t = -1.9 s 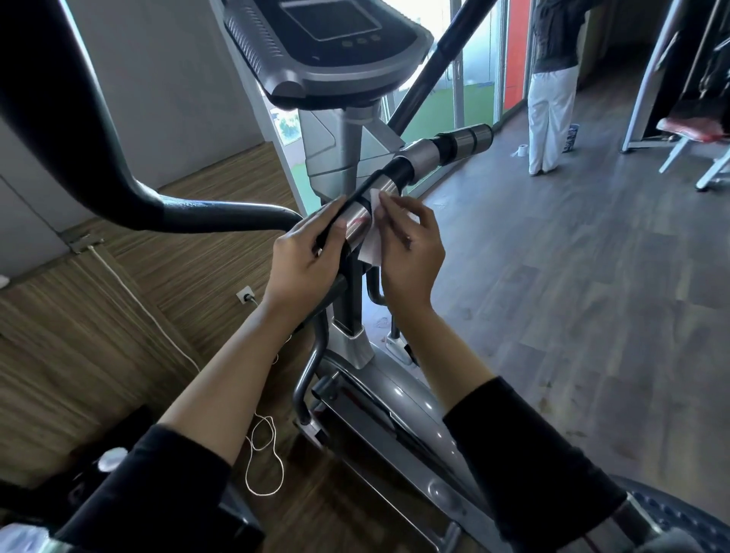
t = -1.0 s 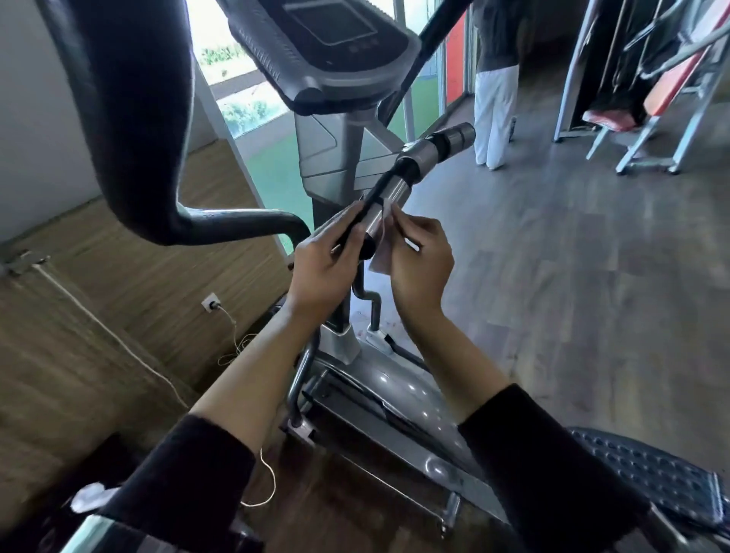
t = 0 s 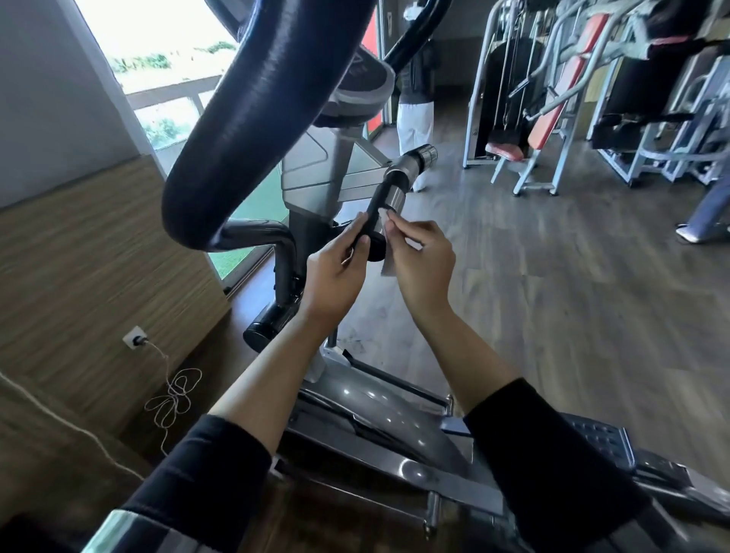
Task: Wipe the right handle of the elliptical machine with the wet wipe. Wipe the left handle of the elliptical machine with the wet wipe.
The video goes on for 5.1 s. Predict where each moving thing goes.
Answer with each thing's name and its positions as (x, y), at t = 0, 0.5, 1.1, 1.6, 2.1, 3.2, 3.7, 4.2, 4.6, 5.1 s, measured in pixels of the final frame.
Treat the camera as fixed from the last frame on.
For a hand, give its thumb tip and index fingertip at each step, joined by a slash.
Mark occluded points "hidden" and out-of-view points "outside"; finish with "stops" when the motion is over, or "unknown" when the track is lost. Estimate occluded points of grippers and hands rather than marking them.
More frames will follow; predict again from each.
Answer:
white wet wipe: (388, 243) (384, 246) (382, 267) (359, 409) outside hidden hidden hidden hidden hidden
left hand: (361, 238)/(361, 213) (355, 245)/(355, 221) (348, 265)/(347, 237) (336, 448)/(323, 423) outside unknown
right hand: (392, 222)/(390, 209) (386, 226)/(386, 212) (384, 259)/(390, 232) (368, 409)/(357, 398) outside unknown

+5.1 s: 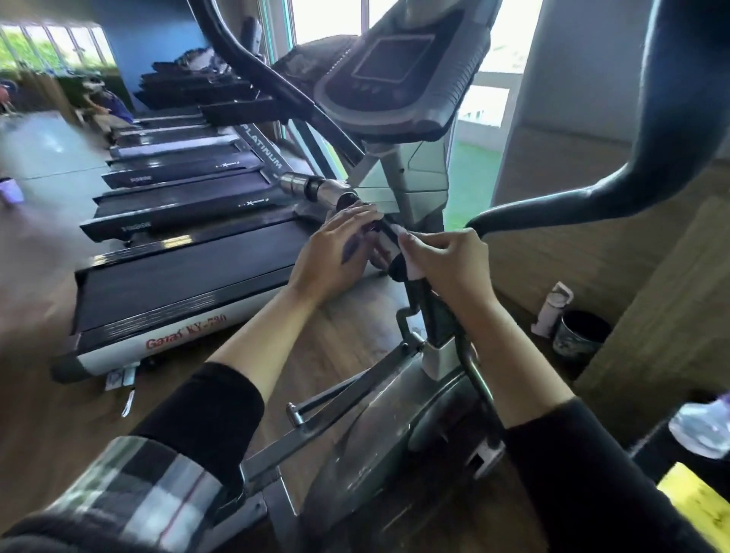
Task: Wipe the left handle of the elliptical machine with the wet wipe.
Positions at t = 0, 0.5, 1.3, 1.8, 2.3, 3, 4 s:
white wet wipe: (409, 255) (403, 260) (398, 250) (391, 268) (385, 249) (383, 244) (381, 253)
right hand: (405, 229)/(403, 242) (395, 227)/(397, 231) (393, 225)/(396, 227) (385, 239)/(395, 237) (383, 251)/(396, 245) (385, 250)/(392, 238) (381, 267)/(384, 256)

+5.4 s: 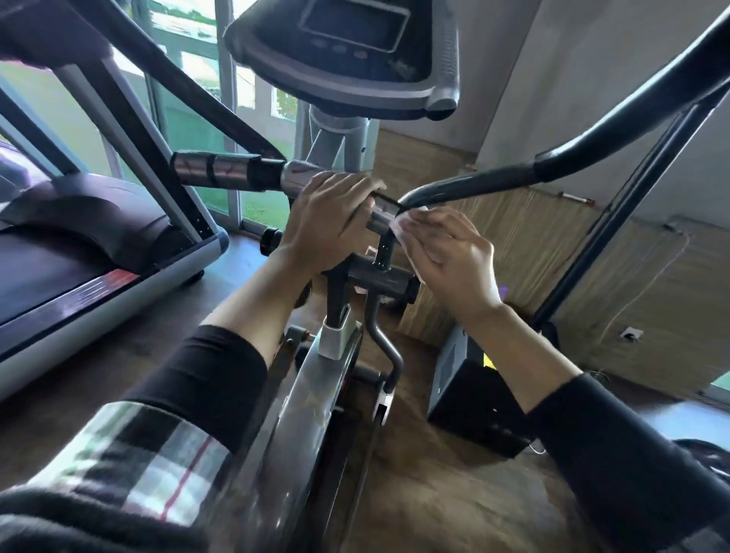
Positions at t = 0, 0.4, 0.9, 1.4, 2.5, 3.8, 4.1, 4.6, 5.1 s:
white wet wipe: (399, 226) (409, 238) (393, 228) (376, 220) (376, 222) (365, 213) (349, 197) (343, 198) (334, 190)
left hand: (365, 194)/(376, 185) (344, 190)/(354, 180) (347, 190)/(353, 183) (345, 190)/(350, 184) (347, 194)/(357, 177) (345, 203)/(348, 174) (320, 188)/(312, 139) (289, 191)/(278, 157) (291, 187)/(277, 161)
right hand: (409, 229)/(409, 217) (402, 213)/(403, 206) (387, 199)/(389, 195) (368, 190)/(371, 186) (381, 232)/(376, 220) (370, 228)/(365, 207) (353, 208)/(353, 189) (339, 190)/(343, 180) (339, 200)/(343, 189)

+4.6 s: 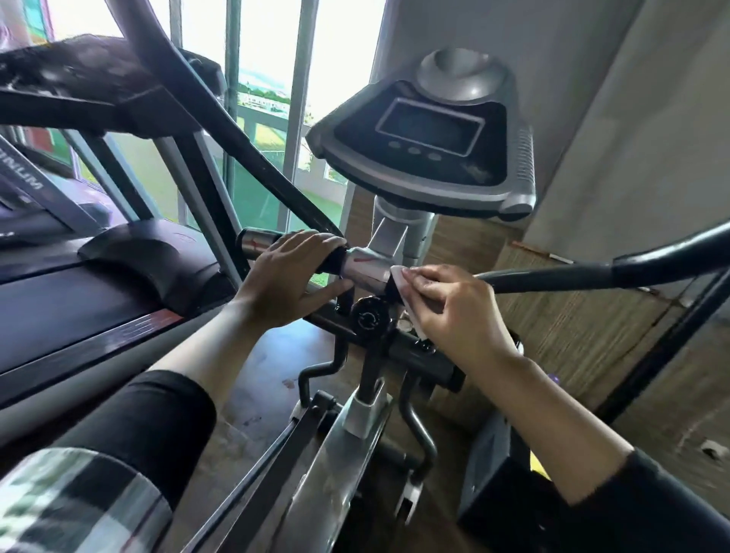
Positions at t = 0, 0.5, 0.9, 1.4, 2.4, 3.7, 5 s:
white wet wipe: (404, 292) (394, 282) (391, 281) (383, 283) (367, 279) (359, 274) (388, 279)
left hand: (347, 278)/(340, 242) (350, 274)/(338, 245) (350, 275)/(338, 247) (352, 273)/(338, 247) (330, 261)/(332, 239) (329, 266)/(340, 241) (328, 267)/(340, 245)
right hand: (401, 284)/(405, 273) (399, 294)/(404, 282) (397, 294)/(400, 276) (375, 268)/(381, 255) (354, 265)/(359, 256) (366, 299)/(363, 277) (389, 300)/(382, 276)

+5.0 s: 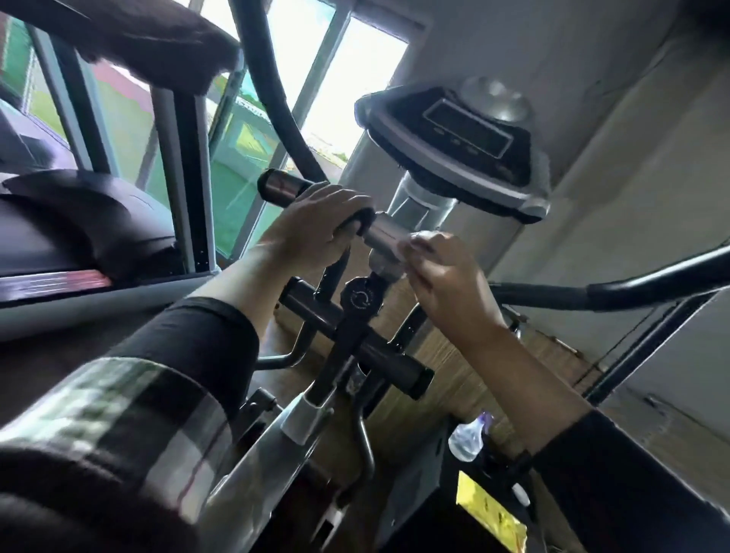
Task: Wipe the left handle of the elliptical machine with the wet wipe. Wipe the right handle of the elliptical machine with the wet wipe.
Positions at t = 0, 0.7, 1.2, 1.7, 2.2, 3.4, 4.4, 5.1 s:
white wet wipe: (413, 243) (510, 467) outside outside (525, 546) (439, 382) (375, 299) (297, 255)
left hand: (356, 220)/(368, 206) (454, 477)/(446, 419) outside outside (505, 515)/(490, 495) (430, 372)/(417, 365) (367, 296)/(356, 295) (288, 256)/(279, 258)
right hand: (410, 263)/(408, 240) (519, 491)/(507, 463) outside outside (533, 538)/(523, 547) (437, 374)/(434, 377) (373, 292)/(372, 298) (293, 250)/(296, 253)

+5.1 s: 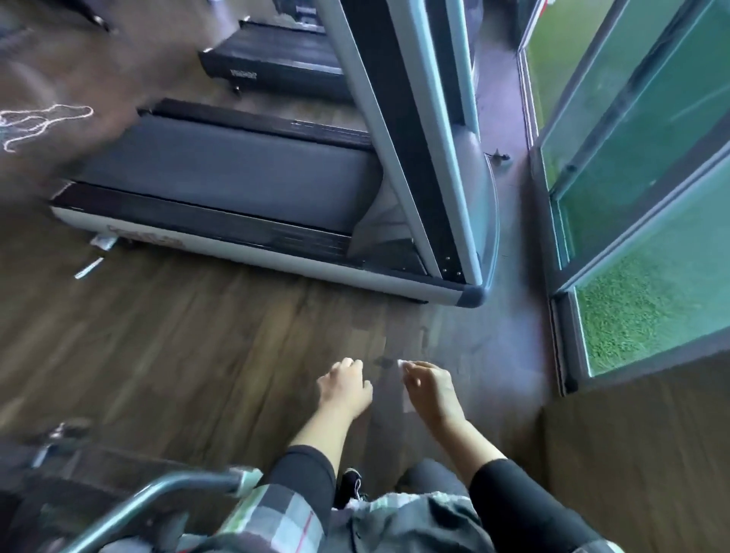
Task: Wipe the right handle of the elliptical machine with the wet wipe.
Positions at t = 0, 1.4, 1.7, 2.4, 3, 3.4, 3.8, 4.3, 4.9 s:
white wet wipe: (405, 385) (55, 257) outside outside outside hidden hidden hidden hidden
left hand: (366, 377)/(359, 365) (10, 305)/outside outside outside outside unknown
right hand: (408, 370)/(411, 379) (32, 253)/(42, 260) outside outside outside unknown

